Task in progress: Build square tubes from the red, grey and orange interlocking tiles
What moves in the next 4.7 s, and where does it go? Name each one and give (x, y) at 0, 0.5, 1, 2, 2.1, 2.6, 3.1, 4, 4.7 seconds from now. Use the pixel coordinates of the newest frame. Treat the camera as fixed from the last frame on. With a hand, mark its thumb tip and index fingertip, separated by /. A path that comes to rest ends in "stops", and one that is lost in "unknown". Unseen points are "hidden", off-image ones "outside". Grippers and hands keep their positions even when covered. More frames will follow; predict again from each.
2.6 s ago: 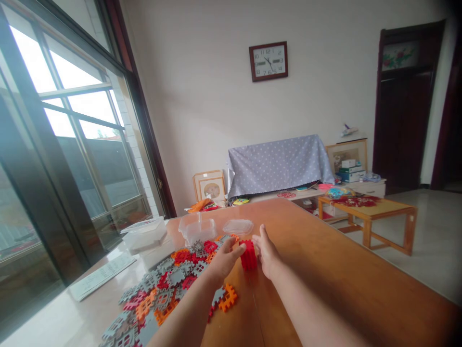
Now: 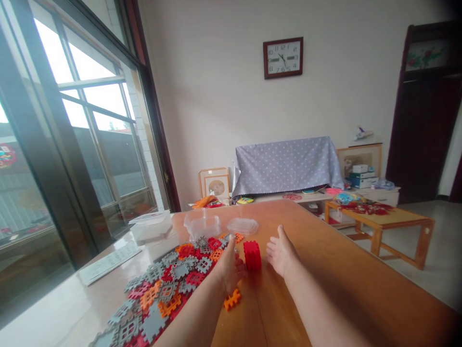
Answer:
right hand: (281, 226)/(271, 238) (276, 227)/(270, 240) (273, 228)/(269, 240) (290, 219)/(279, 229) (289, 220)/(279, 229) (287, 219)/(280, 230) (289, 219)/(281, 230) (242, 243)/(243, 253) (219, 294)/(211, 286)

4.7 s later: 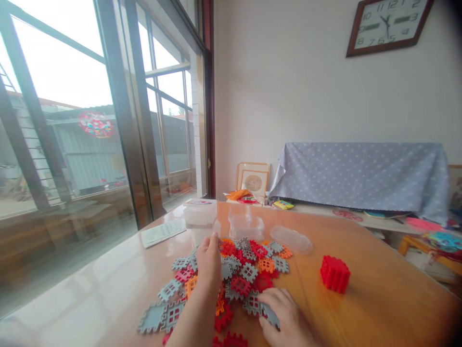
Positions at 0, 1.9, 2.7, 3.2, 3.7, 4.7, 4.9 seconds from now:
left hand: (218, 234)/(221, 244) (207, 237)/(214, 238) unknown
right hand: (268, 318)/(258, 302) (252, 255)/(250, 253) (224, 252)/(224, 252) (228, 263)/(232, 261) (236, 263)/(230, 252) outside/(250, 296) (238, 338)/(249, 290)

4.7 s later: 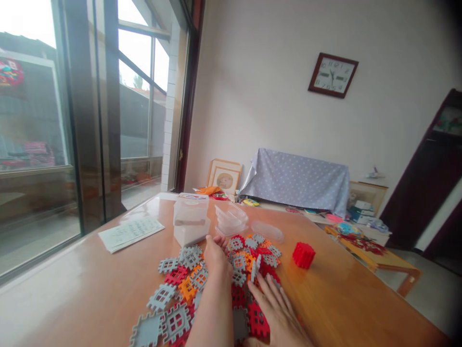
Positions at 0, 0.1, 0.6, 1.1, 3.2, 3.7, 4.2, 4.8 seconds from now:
solid grey square tile: hidden hidden hidden hidden hidden (280, 253) (287, 250) (317, 279)
left hand: (209, 236)/(220, 237) (210, 236)/(221, 236) (212, 231)/(222, 234) (234, 231)/(234, 237) (260, 273)/(261, 262) (253, 254)/(254, 257) (263, 252)/(259, 241) (268, 253)/(260, 247)
right hand: (251, 339)/(250, 284) (247, 324)/(249, 280) (250, 275)/(243, 261) (274, 319)/(273, 276) (279, 273)/(272, 252) (273, 273)/(266, 255) (277, 268)/(273, 247) (298, 287)/(286, 268)

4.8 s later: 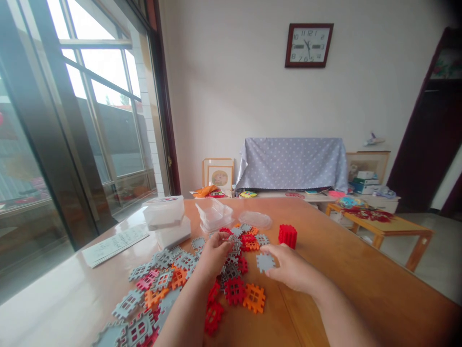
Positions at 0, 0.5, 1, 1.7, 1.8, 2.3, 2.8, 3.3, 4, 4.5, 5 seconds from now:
solid grey square tile: (265, 262) (271, 272) (271, 272) (271, 272) (271, 272) (271, 272) hidden hidden hidden hidden hidden
solid grey square tile: hidden hidden hidden hidden hidden (253, 257) (271, 268) (270, 272) (270, 271) stops
left hand: (236, 243)/(232, 238) (219, 239)/(218, 236) (220, 260)/(221, 254) (217, 258)/(219, 259) (222, 249)/(221, 253) (251, 254)/(245, 252) (247, 249)/(242, 249) (242, 245)/(237, 246) (240, 243)/(236, 246) (238, 243)/(234, 245) (225, 241)/(223, 240)
right hand: (270, 272)/(260, 255) (273, 276)/(269, 271) (267, 263)/(263, 255) (268, 246)/(265, 240) (268, 245)/(264, 239) (258, 267)/(247, 241) (276, 277)/(265, 260) (277, 285)/(265, 269) (276, 284)/(265, 269) (272, 281)/(265, 270) (268, 276)/(261, 259)

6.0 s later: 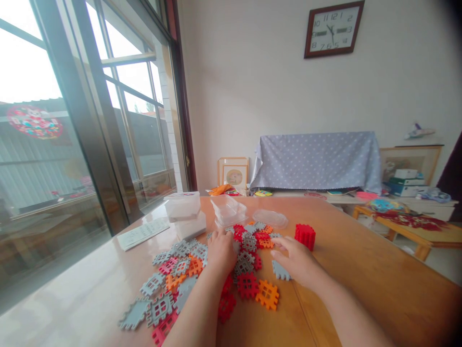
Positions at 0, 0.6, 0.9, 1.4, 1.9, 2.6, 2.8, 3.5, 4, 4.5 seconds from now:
solid grey square tile: hidden (265, 243) (269, 241) (271, 251) (281, 264) (281, 266) stops
left hand: (232, 246)/(234, 242) (258, 246)/(263, 247) (260, 243)/(260, 238) (268, 249)/(260, 243) (259, 242)/(255, 241) (259, 242)/(255, 242) (259, 242)/(255, 242) (258, 241)/(254, 242) (243, 233)/(239, 234) (217, 238)/(215, 233)
right hand: (274, 251)/(270, 242) (272, 241)/(264, 241) (270, 249)/(267, 234) (275, 262)/(268, 245) (287, 275)/(280, 259) (287, 279)/(280, 263) (288, 277)/(280, 264) (288, 280)/(281, 264) (288, 273)/(281, 263) (281, 253)/(278, 249)

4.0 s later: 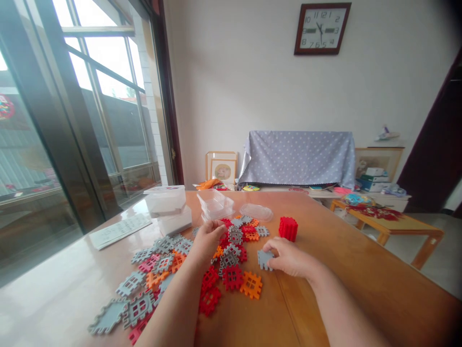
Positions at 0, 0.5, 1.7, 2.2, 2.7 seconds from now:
left hand: (228, 227)/(225, 228) (202, 233)/(200, 228) (211, 231)/(211, 226) (230, 253)/(228, 244) (220, 251)/(221, 232)
right hand: (271, 264)/(265, 255) (265, 246)/(262, 242) (259, 236)/(258, 229) (233, 217)/(234, 216) (222, 224)/(226, 228)

